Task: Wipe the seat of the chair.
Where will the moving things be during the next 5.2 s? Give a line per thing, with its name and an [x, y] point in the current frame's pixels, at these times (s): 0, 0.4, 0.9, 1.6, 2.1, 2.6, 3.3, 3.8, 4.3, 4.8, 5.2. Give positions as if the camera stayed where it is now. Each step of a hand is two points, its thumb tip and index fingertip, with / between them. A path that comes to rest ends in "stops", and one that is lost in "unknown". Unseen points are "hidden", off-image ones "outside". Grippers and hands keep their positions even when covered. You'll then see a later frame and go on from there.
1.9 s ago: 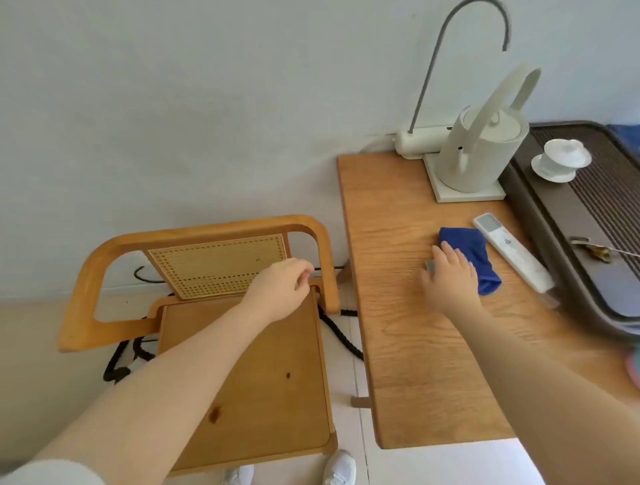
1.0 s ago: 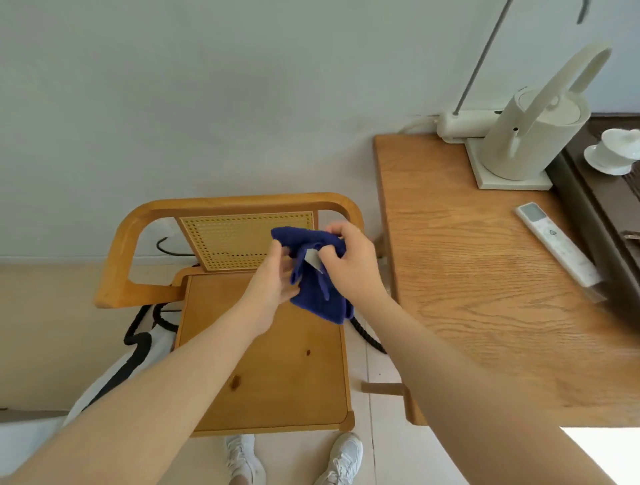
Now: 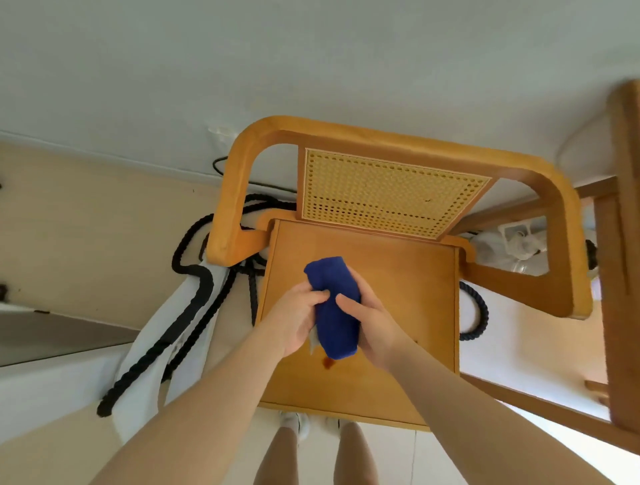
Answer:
blue cloth: [333, 306] [321, 243] [294, 248] [302, 274] [304, 250] [318, 235] [338, 239] [350, 249] [348, 274] [356, 272] [367, 253]
left hand: [330, 290]/[342, 276] [284, 291]/[266, 266] [293, 300]/[266, 257] [286, 303]/[257, 265] [289, 303]/[259, 267] [286, 302]/[257, 274] [329, 301]/[271, 292] stops
right hand: [331, 296]/[332, 267] [328, 254]/[326, 230] [290, 268]/[280, 251] [309, 300]/[287, 284] [310, 268]/[290, 256] [331, 243]/[312, 234] [349, 245]/[329, 237] [363, 264]/[344, 254] [361, 294]/[338, 284] [365, 287]/[346, 274] [374, 263]/[356, 246]

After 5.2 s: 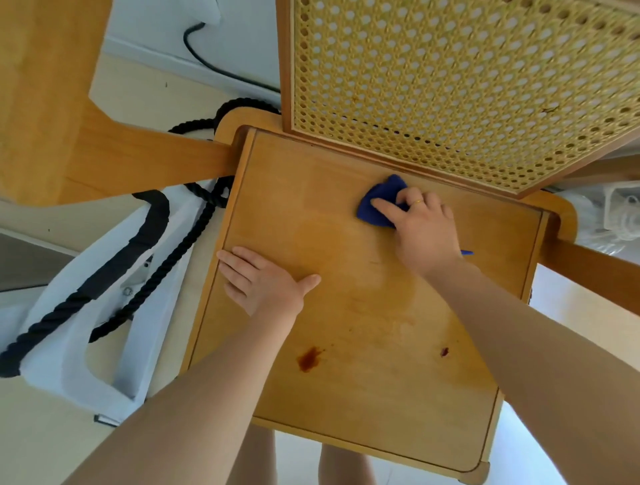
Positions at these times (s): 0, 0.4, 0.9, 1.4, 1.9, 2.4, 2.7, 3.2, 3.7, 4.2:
blue cloth: [394, 205] [371, 262] [386, 271] [449, 208] [477, 211] [457, 256] [490, 246] [514, 221] [501, 254] [486, 309]
left hand: [319, 273]/[231, 246] [327, 276]/[262, 244] [373, 286]/[283, 246] [370, 291]/[283, 245] [367, 291]/[282, 246] [400, 293]/[329, 253] [412, 288]/[332, 252] [409, 288]/[330, 252] [411, 290]/[332, 252] [402, 346]/[355, 269]
right hand: [402, 222]/[378, 191] [387, 275]/[346, 261] [398, 309]/[371, 277] [456, 227]/[436, 195] [481, 222]/[467, 190] [470, 271]/[447, 244] [493, 269]/[478, 232] [516, 239]/[507, 203] [511, 270]/[499, 242] [496, 308]/[482, 282]

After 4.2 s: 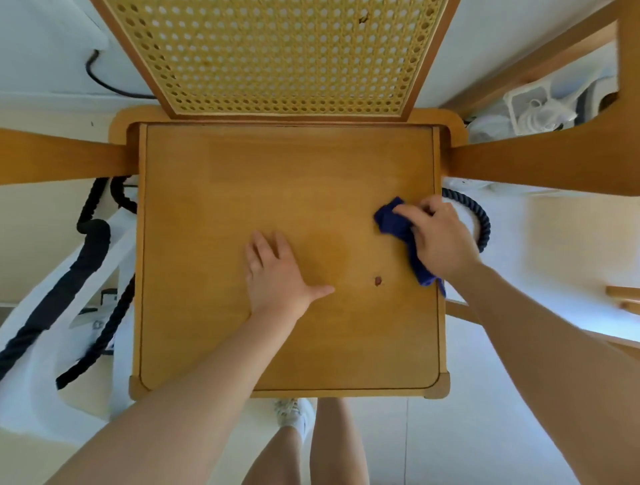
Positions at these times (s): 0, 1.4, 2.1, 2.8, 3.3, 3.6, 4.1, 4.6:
blue cloth: [407, 231] [374, 265] [347, 268] [378, 209] [314, 249] [312, 222] [298, 230] [287, 249]
left hand: [334, 285]/[274, 227] [319, 315]/[278, 233] [318, 316]/[278, 233] [285, 324]/[225, 242] [266, 358]/[225, 267] stops
right hand: [415, 228]/[396, 207] [373, 286]/[361, 255] [348, 283]/[335, 247] [386, 219]/[372, 191] [318, 273]/[301, 248] [316, 226]/[306, 203] [303, 234]/[290, 215] [292, 250]/[280, 233]

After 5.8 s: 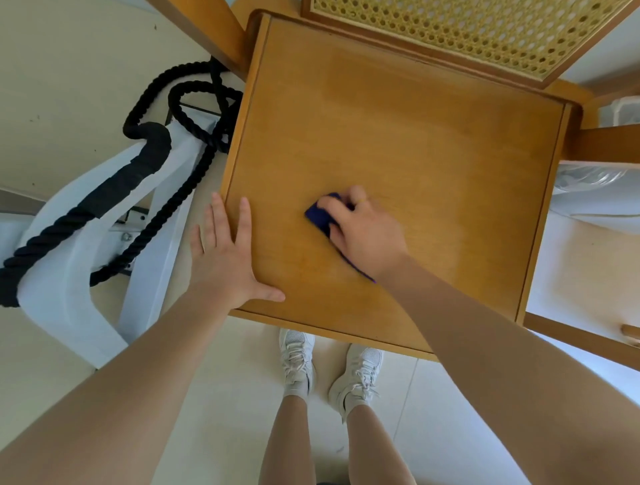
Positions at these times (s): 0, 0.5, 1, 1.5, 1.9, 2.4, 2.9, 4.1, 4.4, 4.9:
blue cloth: [332, 217] [345, 184] [311, 153] [273, 124] [249, 218] [285, 221] [278, 230] [273, 295] [300, 254] [363, 232]
left hand: [291, 294]/[241, 190] [282, 254]/[226, 171] [279, 255]/[217, 179] [249, 224]/[220, 178] [217, 189]/[231, 206] [230, 203]/[222, 184] [207, 227]/[210, 200] [222, 273]/[211, 246] [243, 277]/[233, 231] [318, 309]/[281, 252]
right hand: [334, 226]/[324, 204] [351, 192]/[331, 164] [317, 163]/[300, 139] [275, 129]/[261, 104] [253, 231]/[228, 211] [296, 241]/[271, 221] [285, 249]/[267, 223] [291, 328]/[262, 307] [317, 256]/[285, 239] [370, 237]/[353, 216]

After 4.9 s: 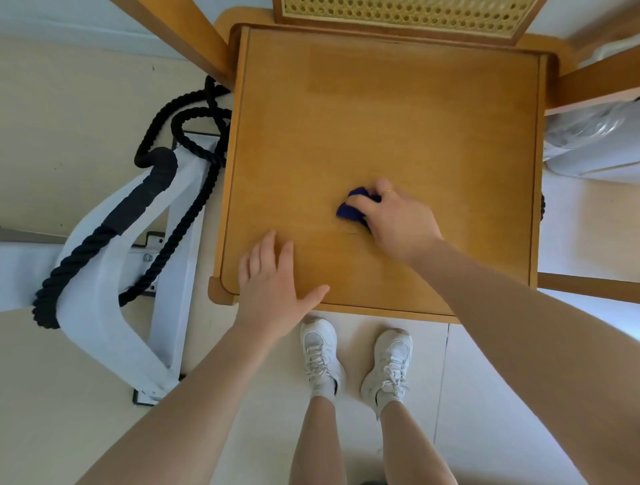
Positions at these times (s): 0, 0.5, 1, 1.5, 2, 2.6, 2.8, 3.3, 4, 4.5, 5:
blue cloth: [361, 207] [358, 233] [361, 264] [393, 284] [402, 241] [384, 219] [373, 185] [380, 200] [450, 223] [458, 284] [488, 289]
left hand: [328, 283]/[287, 238] [341, 318]/[290, 262] [345, 316]/[301, 246] [391, 314]/[342, 252] [397, 320]/[342, 252] [378, 314]/[339, 252] [374, 313]/[340, 250] [373, 320]/[338, 253] [388, 310]/[352, 243] [423, 335]/[415, 256] [437, 310]/[436, 232]
right hand: [369, 211]/[349, 194] [365, 243]/[344, 226] [384, 293]/[357, 271] [416, 314]/[389, 294] [415, 271]/[395, 248] [399, 241]/[382, 219] [385, 201]/[372, 187] [387, 212]/[376, 199] [453, 241]/[448, 222] [473, 300]/[462, 290] [501, 305]/[490, 288]

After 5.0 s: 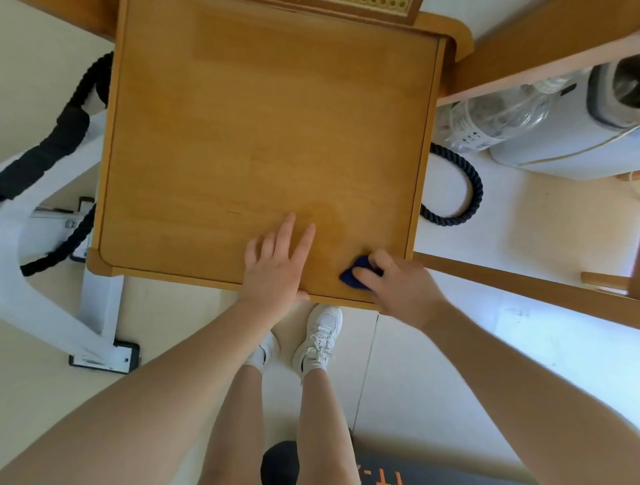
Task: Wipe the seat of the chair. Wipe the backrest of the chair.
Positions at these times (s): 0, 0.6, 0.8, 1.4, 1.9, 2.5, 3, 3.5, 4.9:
blue cloth: [364, 273] [321, 272] [322, 235] [131, 106] outside outside outside outside outside
left hand: [314, 291]/[312, 216] [298, 266]/[282, 206] [266, 226]/[263, 192] [126, 70]/[140, 50] outside outside outside outside outside
right hand: [374, 289]/[365, 272] [320, 275]/[314, 260] [311, 193]/[319, 197] [125, 31]/[164, 53] outside outside/[241, 1] outside outside outside

